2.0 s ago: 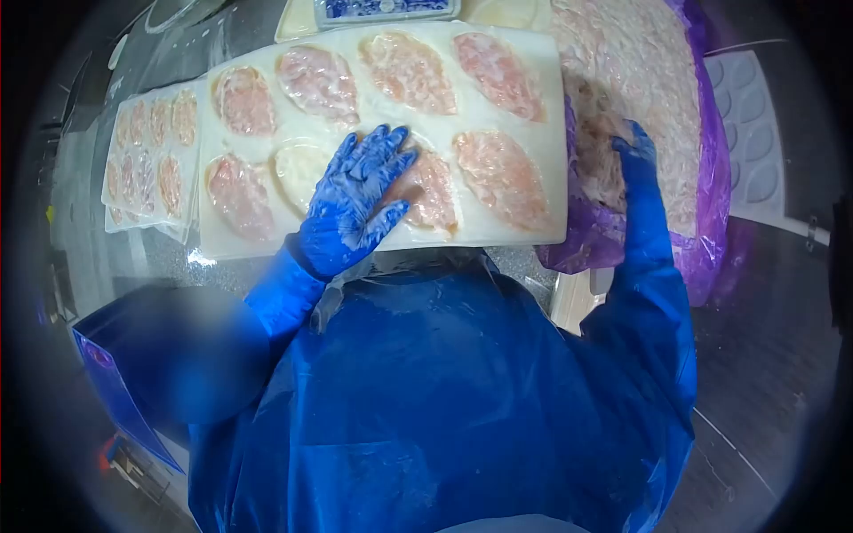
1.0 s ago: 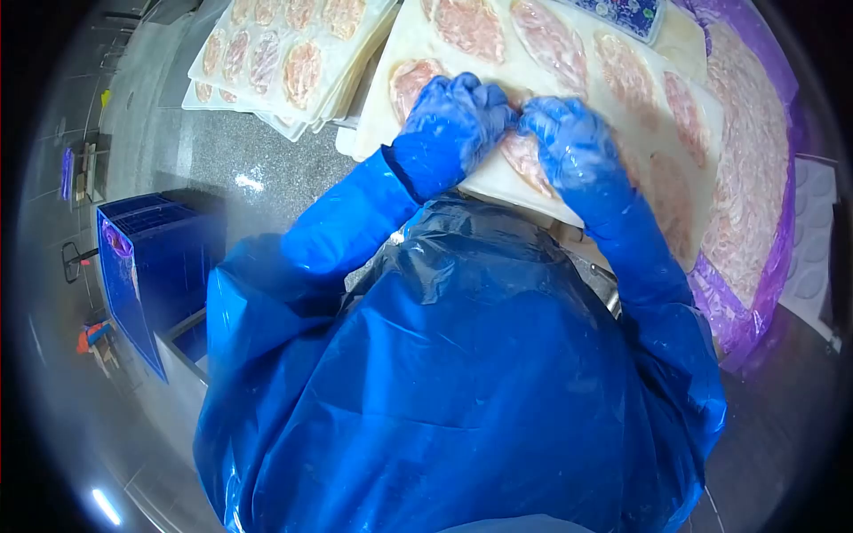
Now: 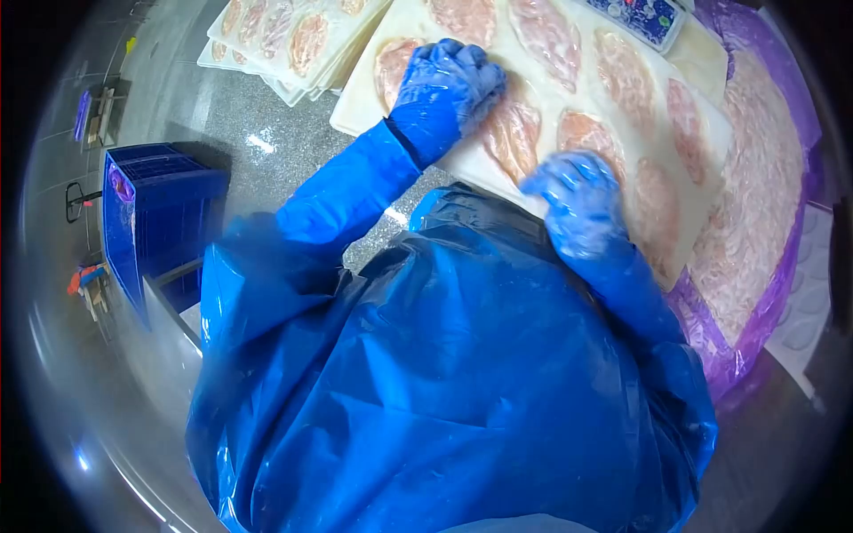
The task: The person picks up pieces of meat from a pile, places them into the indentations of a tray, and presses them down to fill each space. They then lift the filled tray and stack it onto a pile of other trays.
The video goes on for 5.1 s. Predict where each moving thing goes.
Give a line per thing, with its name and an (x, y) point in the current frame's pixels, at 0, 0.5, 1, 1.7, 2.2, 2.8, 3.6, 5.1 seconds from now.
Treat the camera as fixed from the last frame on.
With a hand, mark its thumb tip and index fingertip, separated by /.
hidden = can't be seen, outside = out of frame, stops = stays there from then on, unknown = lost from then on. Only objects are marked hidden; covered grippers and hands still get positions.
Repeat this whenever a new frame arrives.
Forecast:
white eight-cavity mold tray: (553, 107) (553, 107) (551, 111) (565, 93) outside outside (290, 3) (290, 3)
pink raw meat piece: (510, 133) (244, 29) stops
left hand: (490, 94)/(495, 78) (578, 154)/(569, 85) (457, 104)/(433, 39) (350, 63)/(360, 44) outside outside (232, 17)/(236, 4) (545, 121)/(585, 92)
right hand: (548, 205)/(526, 184) (722, 126)/(724, 111) (718, 93)/(726, 84) (735, 195)/(718, 174) (756, 58)/(739, 55) outside (749, 237)/(745, 217) (649, 175)/(663, 126)

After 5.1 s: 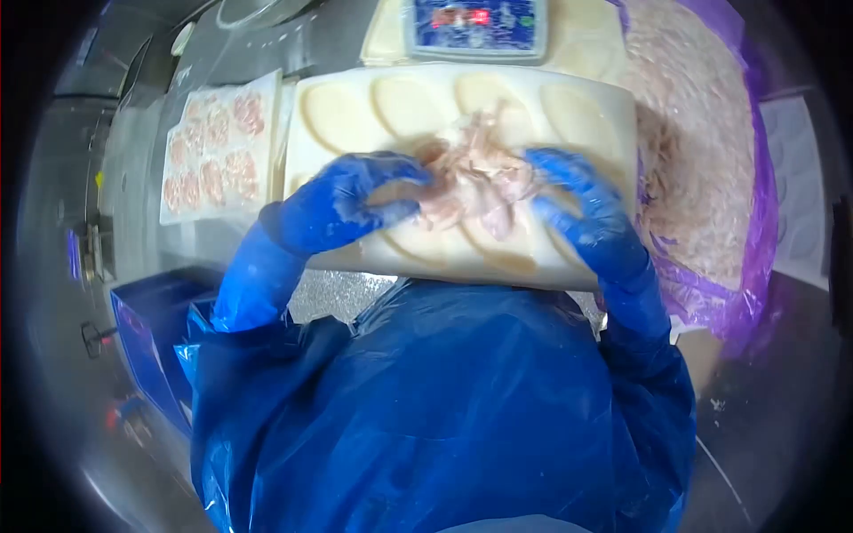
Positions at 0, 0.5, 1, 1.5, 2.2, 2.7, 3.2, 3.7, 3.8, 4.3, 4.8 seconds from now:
pink raw meat piece: (473, 140) (444, 162) (577, 122) (580, 126) stops
pink raw meat piece: (486, 204) (486, 204) (486, 204) (486, 204) (527, 226) (507, 97) (494, 115) stops
pink raw meat piece: hidden hidden hidden hidden hidden (489, 218) (489, 218) (496, 233) (496, 237) (589, 229) (578, 232)
pink raw meat piece: (450, 193) (450, 193) (450, 193) (450, 193) (450, 193) (450, 193) (450, 193) (450, 193) (450, 193) (450, 193) (413, 181)
left hand: (413, 221)/(439, 173) (436, 178)/(431, 154) (536, 88)/(543, 72) (531, 115)/(550, 88) (514, 231)/(525, 203) (478, 105)/(496, 96) (447, 134)/(464, 120) (484, 219)/(491, 189) (488, 222)/(497, 193) (554, 204)/(573, 188) (496, 198)/(515, 181)
right hand: (529, 216)/(524, 164) (462, 158)/(450, 134) (615, 138)/(616, 114) (589, 174)/(601, 119) (535, 225)/(531, 206) (538, 124)/(528, 98) (511, 177)/(500, 152) (516, 231)/(510, 204) (519, 247)/(508, 214) (632, 250)/(623, 229) (608, 273)/(602, 251)

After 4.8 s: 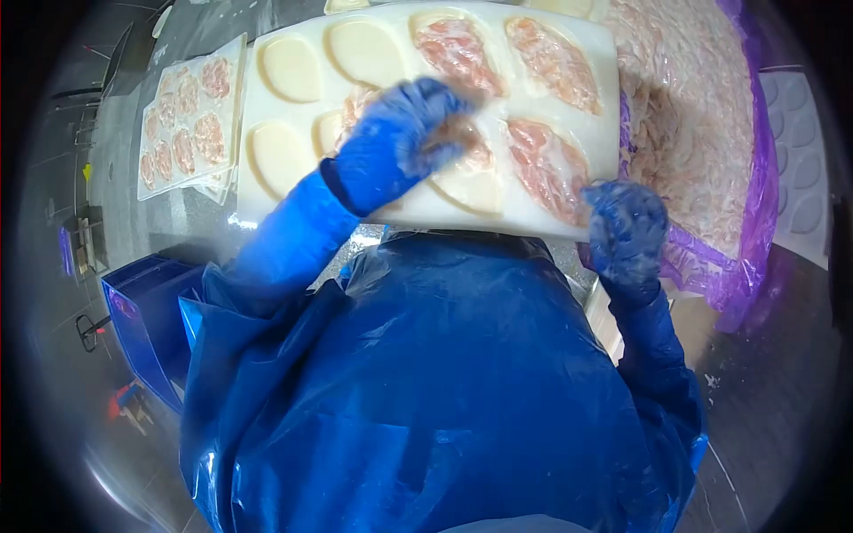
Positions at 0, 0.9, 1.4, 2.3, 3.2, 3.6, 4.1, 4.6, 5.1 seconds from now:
pink raw meat piece: (549, 169) (512, 153) stops
pink raw meat piece: hidden hidden hidden (348, 115) (348, 115) (357, 113) (340, 142) (354, 147) (354, 48)
pink raw meat piece: (363, 120) (359, 151) stops
left hand: (449, 129)/(469, 110) (431, 52)/(457, 23) (434, 86)/(445, 37) (273, 115)/(254, 75) (286, 129)/(283, 89) (356, 112)/(356, 91) (329, 150)/(328, 132) (333, 154)/(344, 129) (322, 27)/(324, 12)
right hand: (587, 217)/(578, 190) (528, 107)/(525, 63) (452, 79)/(449, 15) (438, 75)/(436, 27) (472, 119)/(467, 56) (375, 122)/(374, 95) (369, 140)/(360, 123) (367, 153)/(365, 138) (405, 35)/(393, 17)

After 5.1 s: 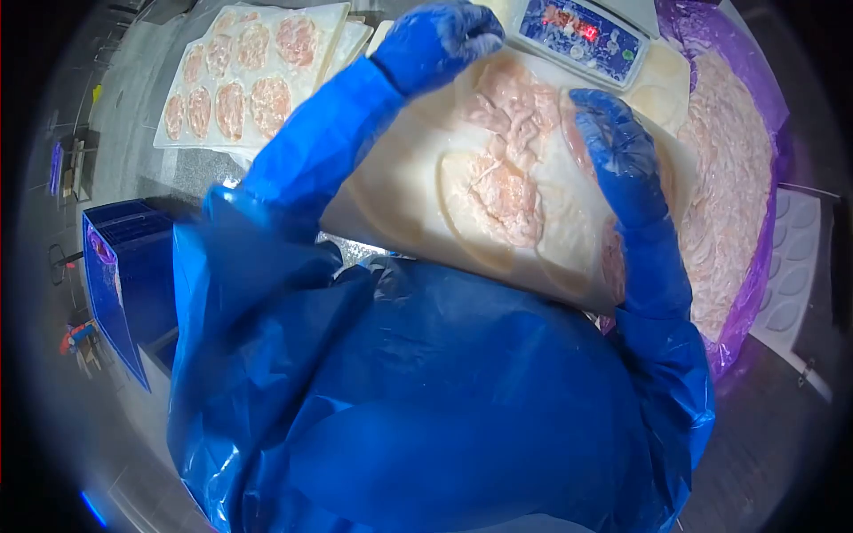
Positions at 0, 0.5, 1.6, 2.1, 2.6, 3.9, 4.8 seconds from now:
pink raw meat piece: (501, 91) (481, 86) (415, 75) stops
pink raw meat piece: (530, 123) (530, 123) (530, 123) (534, 140) (517, 110) (512, 104) (512, 104)
pink raw meat piece: (504, 199) (504, 199) (504, 199) (504, 199) (504, 199) (527, 255) (571, 245)
left hand: (498, 61)/(494, 40) (420, 60)/(451, 57) (440, 162)/(440, 92) (500, 146)/(515, 129) (492, 125)/(516, 107) (509, 258)/(519, 233) (535, 250)/(570, 219)
right hand: (579, 121)/(576, 98) (539, 174)/(530, 158) (570, 154)/(562, 129) (574, 138)/(575, 130) (531, 88)/(530, 89) (535, 261)/(538, 241) (559, 309)/(577, 267)

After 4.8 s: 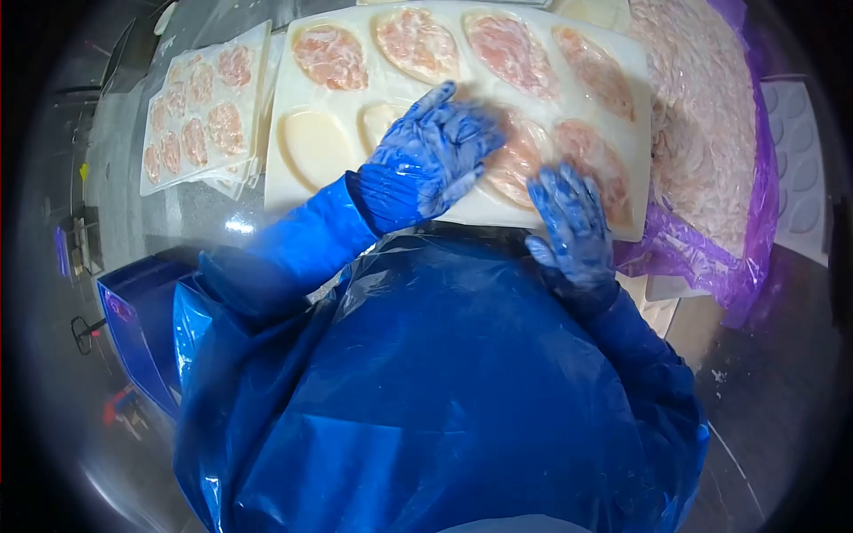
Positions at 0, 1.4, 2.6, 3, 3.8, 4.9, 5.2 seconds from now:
pink raw meat piece: hidden (710, 136) (409, 141) (408, 157) stops
left hand: (474, 173)/(500, 129) (269, 159)/(263, 121) (380, 202)/(390, 147) (258, 163)/(276, 124) (463, 70)/(460, 15) (388, 87)/(377, 48) (336, 108)/(329, 65)
right hand: (527, 234)/(529, 180) (752, 141)/(730, 115) (410, 222)/(398, 148) (387, 189)/(375, 116) (711, 188)/(715, 166) (664, 176)/(662, 166) (602, 61)/(599, 41)

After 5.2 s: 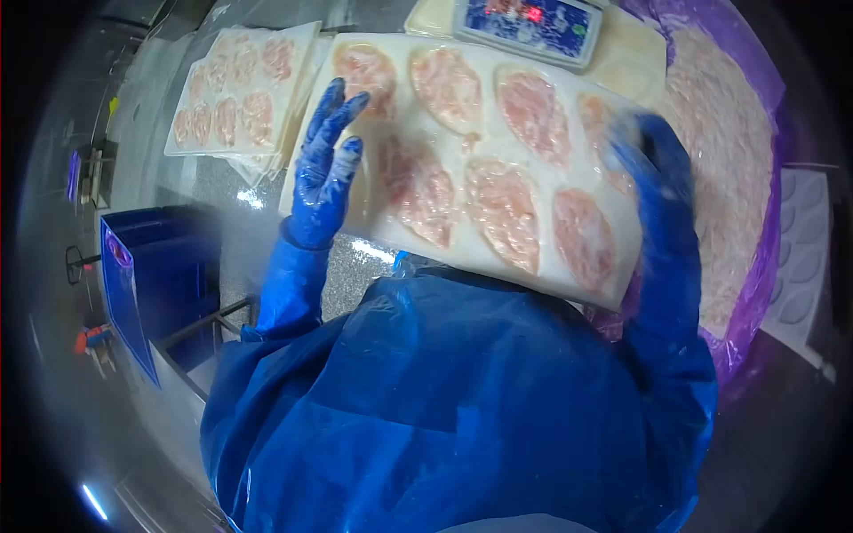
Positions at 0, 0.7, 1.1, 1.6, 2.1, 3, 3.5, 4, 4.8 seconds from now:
pink raw meat piece: hidden hidden hidden hidden hidden hidden (685, 167) (479, 173) (346, 165)
left hand: (361, 144)/(363, 98) (396, 119)/(428, 75) (522, 130)/(510, 66) (477, 37)/(476, 2) (464, 57)/(432, 18) (511, 99)/(515, 53) (434, 82)/(416, 32) (223, 189)/(224, 146) (325, 184)/(338, 163)
right hand: (617, 142)/(619, 121) (456, 174)/(460, 108) (586, 142)/(570, 114) (679, 224)/(658, 204) (699, 240)/(685, 220) (669, 194)/(670, 186) (694, 169)/(706, 166) (485, 137)/(478, 118) (359, 213)/(349, 198)

